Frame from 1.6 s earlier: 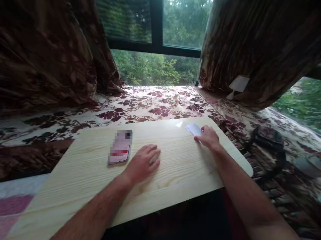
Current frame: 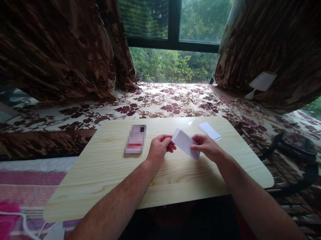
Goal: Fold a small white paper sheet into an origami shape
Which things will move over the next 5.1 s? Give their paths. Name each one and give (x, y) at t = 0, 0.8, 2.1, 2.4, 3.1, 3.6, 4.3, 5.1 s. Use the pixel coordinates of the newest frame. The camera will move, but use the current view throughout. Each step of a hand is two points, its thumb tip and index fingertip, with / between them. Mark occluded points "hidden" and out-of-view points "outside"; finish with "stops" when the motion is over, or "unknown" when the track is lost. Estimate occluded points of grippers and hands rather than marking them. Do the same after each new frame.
small white paper sheet: (183, 141) (168, 134) (165, 130) (163, 130) (168, 132) (172, 134) (168, 133) (168, 146)
small white paper sheet: (188, 145) (186, 142) (173, 144) (172, 155) (187, 174) (210, 129) hidden hidden
left hand: (173, 139)/(174, 138) (163, 135)/(161, 134) (161, 133)/(157, 134) (160, 133)/(157, 133) (165, 136)/(162, 135) (169, 138)/(164, 135) (157, 127)/(161, 131) (169, 141)/(167, 144)
right hand: (190, 148)/(191, 143) (192, 145)/(191, 142) (183, 145)/(178, 136) (182, 158)/(177, 153) (202, 173)/(202, 178) (215, 132)/(218, 130) (179, 131)/(181, 131) (172, 138)/(175, 140)

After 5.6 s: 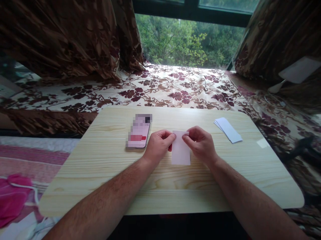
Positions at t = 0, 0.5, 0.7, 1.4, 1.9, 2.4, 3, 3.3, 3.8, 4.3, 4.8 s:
small white paper sheet: (181, 147) (179, 146) (174, 149) (177, 146) (173, 145) (176, 146) (180, 146) (178, 147) (178, 140) (176, 141) (176, 143)
left hand: (177, 135)/(175, 141) (174, 134)/(176, 138) (174, 133)/(175, 136) (177, 133)/(176, 132) (173, 131)/(170, 134) (175, 132)/(176, 132) (184, 141)/(182, 133) (184, 141)/(182, 135) (185, 143)/(182, 134) (182, 140)/(178, 135) (179, 137)/(177, 137)
right hand: (183, 136)/(188, 138) (181, 141)/(180, 139) (182, 142)/(179, 138) (179, 143)/(183, 138) (180, 146)/(180, 141) (178, 142)/(184, 139) (183, 138)/(182, 130) (186, 136)/(188, 135) (188, 131)/(190, 133) (188, 135)/(188, 133) (188, 142)/(189, 140)

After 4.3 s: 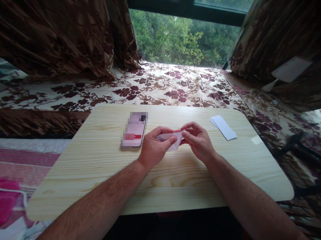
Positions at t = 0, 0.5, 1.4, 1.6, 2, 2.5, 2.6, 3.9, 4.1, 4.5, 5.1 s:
small white paper sheet: (172, 139) (172, 141) (172, 140) (172, 141) (174, 145) (173, 143) (172, 142) stops
left hand: (178, 137)/(174, 133) (175, 135)/(173, 135) (171, 133)/(168, 133) (173, 134)/(169, 134) (178, 139)/(174, 138) (178, 139)/(174, 139) (177, 139)/(174, 139) (174, 136)/(172, 136) (174, 136)/(173, 136) (174, 136)/(173, 136) (146, 128)/(127, 110)
right hand: (183, 133)/(183, 131) (183, 139)/(184, 138) (185, 140)/(181, 137) (182, 139)/(182, 139) (181, 137)/(181, 138) (177, 136)/(178, 137) (176, 136)/(177, 137) (176, 134)/(177, 130) (176, 134)/(177, 130) (177, 134)/(178, 129) (179, 133)/(179, 128)

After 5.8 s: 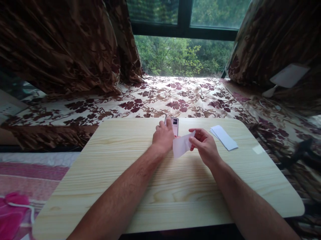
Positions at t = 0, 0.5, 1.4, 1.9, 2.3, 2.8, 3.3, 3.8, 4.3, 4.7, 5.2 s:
small white paper sheet: (183, 145) (176, 158) (175, 163) (120, 147) (131, 179) (180, 163) (175, 158) (176, 157) (176, 157) (180, 159) (179, 161)
stack of white paper sheets: (224, 137) (224, 137) (222, 134) (150, 165) (134, 139) (137, 140) stops
left hand: (175, 135)/(169, 118) (172, 137)/(173, 138) (179, 153)/(177, 150) (113, 135)/(106, 128) (127, 167)/(127, 159) (185, 154)/(185, 150) (177, 150)/(177, 148) (177, 152)/(179, 149) stops
right hand: (190, 138)/(190, 132) (180, 148)/(177, 142) (217, 137)/(222, 135) (154, 179)/(158, 174) (133, 145)/(138, 144) (187, 133)/(186, 135) (180, 146)/(179, 143) (179, 152)/(180, 150) (181, 153)/(181, 152) (188, 162)/(187, 161) (190, 163)/(185, 160)

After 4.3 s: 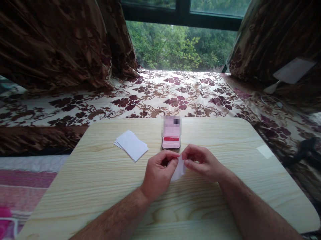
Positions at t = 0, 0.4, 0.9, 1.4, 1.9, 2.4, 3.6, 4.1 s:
small white paper sheet: (178, 168) (183, 171) (182, 173) (183, 178) (181, 179) (180, 175) (179, 169) (179, 168)
left hand: (178, 160)/(179, 158) (179, 161)/(179, 159) (180, 162)/(180, 160) (183, 166)/(185, 164) (183, 167)/(185, 165) (180, 163)/(181, 161) (178, 160)/(178, 159) (177, 159)/(177, 157)
right hand: (184, 163)/(184, 161) (194, 175)/(191, 172) (196, 177)/(189, 172) (200, 182)/(192, 179) (197, 182)/(193, 180) (183, 160)/(186, 160) (182, 157)/(181, 152) (182, 156)/(185, 158)

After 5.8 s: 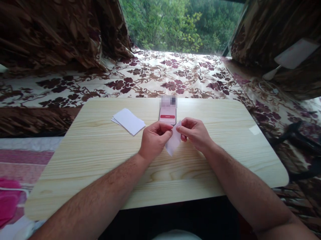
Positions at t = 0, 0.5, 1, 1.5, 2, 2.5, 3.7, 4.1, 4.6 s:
smartphone with pink screen: (168, 111) (168, 111) (168, 111) (168, 111) (168, 111) (168, 111) (167, 109) (165, 120) (124, 140)
small white paper sheet: (174, 139) (173, 140) (174, 140) (174, 140) (174, 140) (173, 137) (185, 122) (190, 121) (179, 130)
left hand: (173, 131)/(172, 129) (174, 132)/(172, 129) (174, 132)/(173, 130) (174, 132)/(174, 130) (174, 132)/(173, 130) (172, 130)/(171, 129) (169, 113)/(156, 100) (168, 135)/(157, 113) (132, 154)/(110, 135)
right hand: (176, 127)/(181, 130) (178, 126)/(181, 128) (180, 123)/(182, 126) (181, 122)/(183, 126) (181, 122)/(182, 125) (175, 128)/(178, 134) (193, 114)/(195, 122) (199, 112)/(201, 120) (186, 121)/(188, 127)

